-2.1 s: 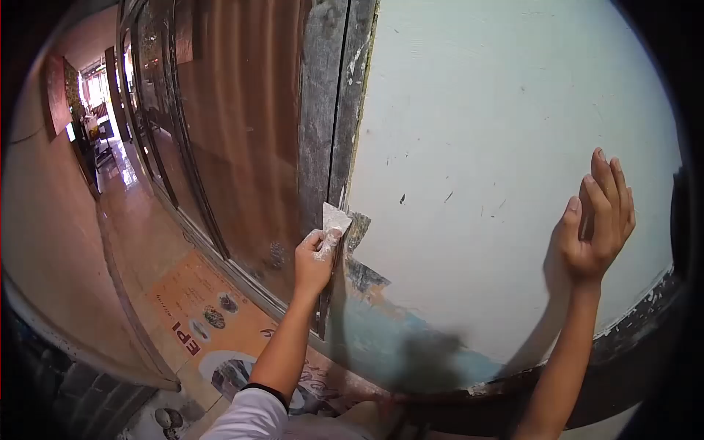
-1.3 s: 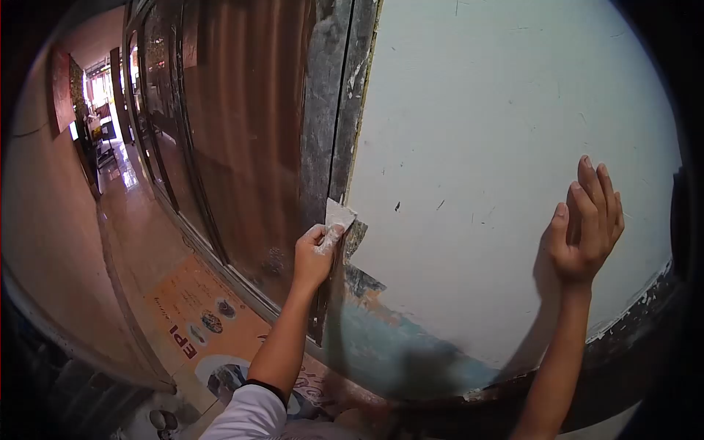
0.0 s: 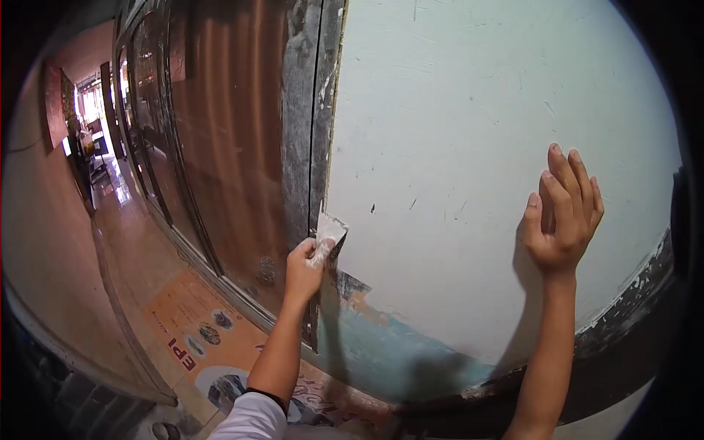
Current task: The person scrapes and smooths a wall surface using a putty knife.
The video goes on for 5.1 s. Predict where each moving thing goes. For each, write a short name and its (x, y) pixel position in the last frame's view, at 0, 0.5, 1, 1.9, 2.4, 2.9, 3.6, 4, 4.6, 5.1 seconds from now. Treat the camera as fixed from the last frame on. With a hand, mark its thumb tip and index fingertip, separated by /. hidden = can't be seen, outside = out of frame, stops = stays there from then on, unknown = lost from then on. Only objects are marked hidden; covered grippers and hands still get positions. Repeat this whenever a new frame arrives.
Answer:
putty knife with yellow handle: (326, 239) (323, 243) (450, 258) (553, 275) (584, 248) (601, 220) (607, 219) (606, 223) (625, 193) (634, 179)
left hand: (329, 242)/(325, 254) (326, 247)/(326, 259) (449, 270)/(450, 271) (434, 146)/(435, 100) (457, 132)/(461, 85) (487, 108)/(484, 56) (488, 107)/(483, 54) (483, 105)/(477, 58) stops
right hand: (544, 200)/(544, 179) (542, 201)/(542, 184) (435, 306)/(455, 276) (545, 288)/(564, 260) (577, 261)/(597, 229) (590, 242)/(605, 210) (598, 236)/(611, 206) (597, 239)/(612, 208) (616, 213)/(629, 183) (626, 195)/(638, 166)

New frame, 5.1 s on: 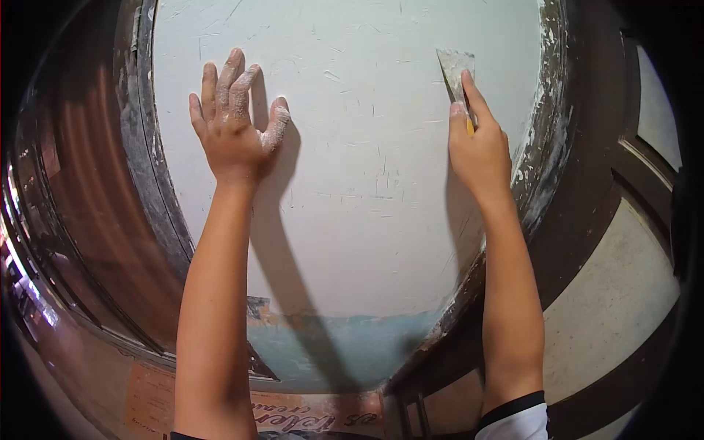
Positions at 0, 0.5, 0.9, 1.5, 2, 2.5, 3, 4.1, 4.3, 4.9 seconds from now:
putty knife with yellow handle: (462, 90) (470, 85) (489, 101) (488, 90) (475, 49) (456, 39) (462, 50) (419, 54) (410, 47) (412, 58)
left hand: (276, 101)/(258, 70) (271, 102)/(256, 70) (269, 103)/(256, 71) (271, 102)/(258, 71) (268, 105)/(255, 73) (270, 106)/(255, 75) (272, 106)/(256, 78) (270, 114)/(254, 84) stops
right hand: (456, 108)/(465, 77) (469, 101)/(476, 72) (487, 121)/(494, 89) (490, 113)/(488, 85) (482, 63)/(479, 41) (468, 64)/(462, 43) (477, 71)/(467, 53) (435, 77)/(426, 54) (432, 72)/(419, 54) (432, 83)/(419, 60)

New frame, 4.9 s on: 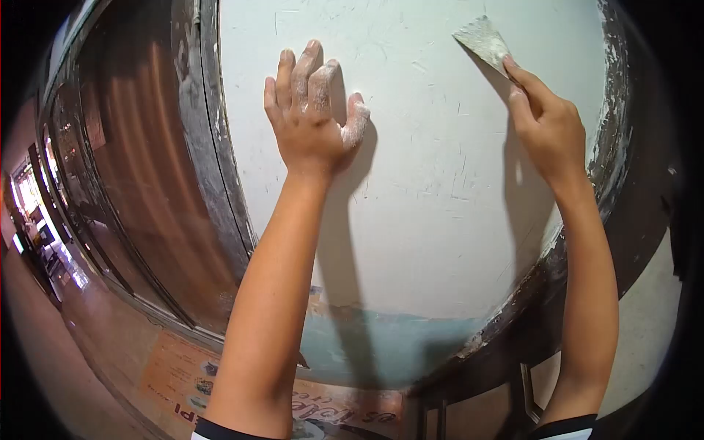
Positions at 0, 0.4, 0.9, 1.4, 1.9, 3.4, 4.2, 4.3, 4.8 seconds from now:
putty knife with yellow handle: (496, 59) (494, 74) (480, 83) (474, 85) (457, 92) (468, 114) (457, 117) (469, 141) (463, 150)
left hand: (350, 99)/(336, 66) (351, 122)/(336, 69) (341, 124)/(332, 73) (334, 123)/(326, 75) unknown
right hand: (515, 88)/(502, 62) (511, 103)/(496, 77) (501, 120)/(487, 92) (493, 119)/(479, 89) (482, 128)/(465, 96) (481, 150)/(472, 115) (469, 158)/(463, 120) (473, 177)/(468, 139) (461, 188)/(462, 147)

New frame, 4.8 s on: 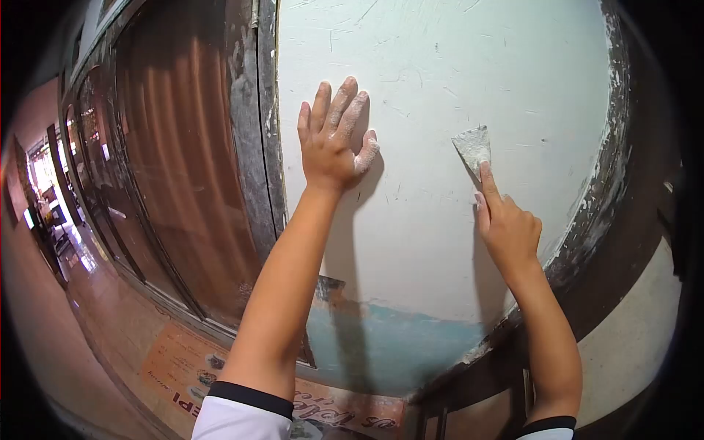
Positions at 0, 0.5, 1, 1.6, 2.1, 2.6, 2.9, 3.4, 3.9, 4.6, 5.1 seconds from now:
putty knife with yellow handle: (481, 164) (480, 190) (465, 227) (464, 246) (476, 242) (479, 225) (472, 239) (473, 251) (477, 252) (497, 230) (527, 227)
right hand: (477, 196)/(480, 161) (477, 227)/(482, 187) (456, 257)/(466, 221) (457, 270)/(467, 239) (469, 267)/(481, 237) (466, 251)/(482, 218) (460, 264)/(476, 233) (462, 273)/(480, 243) (462, 275)/(482, 245) (485, 256)/(501, 227) (511, 252)/(528, 228)

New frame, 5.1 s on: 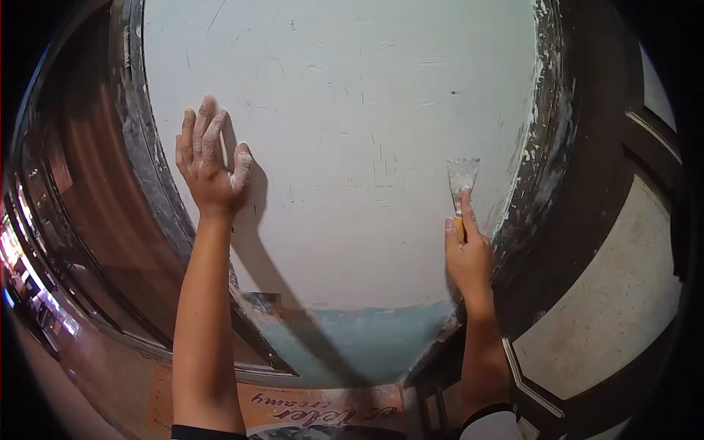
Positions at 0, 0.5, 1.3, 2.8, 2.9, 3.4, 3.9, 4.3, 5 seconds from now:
putty knife with yellow handle: (461, 195) (487, 193) (493, 174) (429, 157) (369, 168) (274, 288) (293, 327) (291, 333) (282, 324)
left hand: (234, 148)/(224, 113) (236, 147)/(223, 112) (236, 145)/(223, 113) (246, 149)/(229, 123) (282, 177)/(263, 150) (273, 286)/(290, 275) (301, 333)/(277, 317) (291, 331)/(287, 330) (280, 321)/(275, 316)
right hand: (448, 227)/(463, 195) (476, 215)/(488, 185) (481, 198)/(495, 166) (424, 204)/(445, 147) (375, 224)/(383, 160) (343, 268)/(332, 246) (301, 90)/(270, 62) (301, 72)/(274, 49) (283, 200)/(248, 185)

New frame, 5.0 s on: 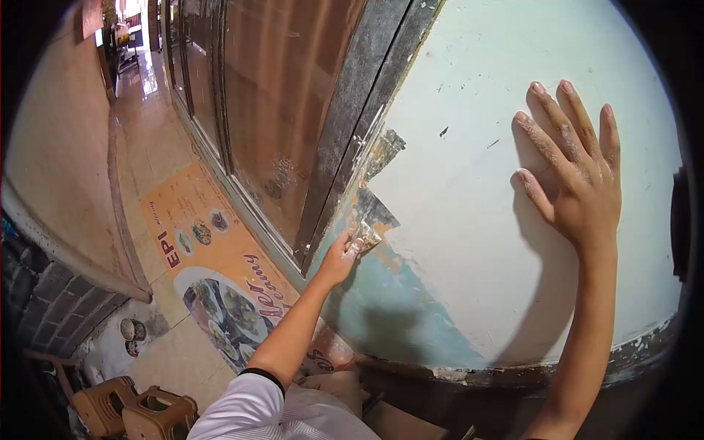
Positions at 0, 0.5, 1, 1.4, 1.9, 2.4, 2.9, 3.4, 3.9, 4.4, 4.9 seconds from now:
putty knife with yellow handle: (359, 242) (363, 240) (363, 238) (365, 236) (365, 236) (364, 239) (367, 236) (370, 231) (380, 228) (367, 231) (371, 230)
left hand: (361, 240)/(358, 229) (364, 239)/(362, 227) (363, 235)/(361, 227) (365, 236)/(360, 225) (366, 238)/(362, 224) (364, 238)/(362, 230) (366, 236)/(362, 230) (370, 232)/(366, 225) (379, 229)/(376, 222) (371, 232)/(368, 223) (373, 231)/(368, 223)
right hand: (525, 168)/(520, 121) (529, 167)/(523, 118) (528, 171)/(522, 118) (482, 191)/(469, 141) (480, 190)/(468, 140) stops

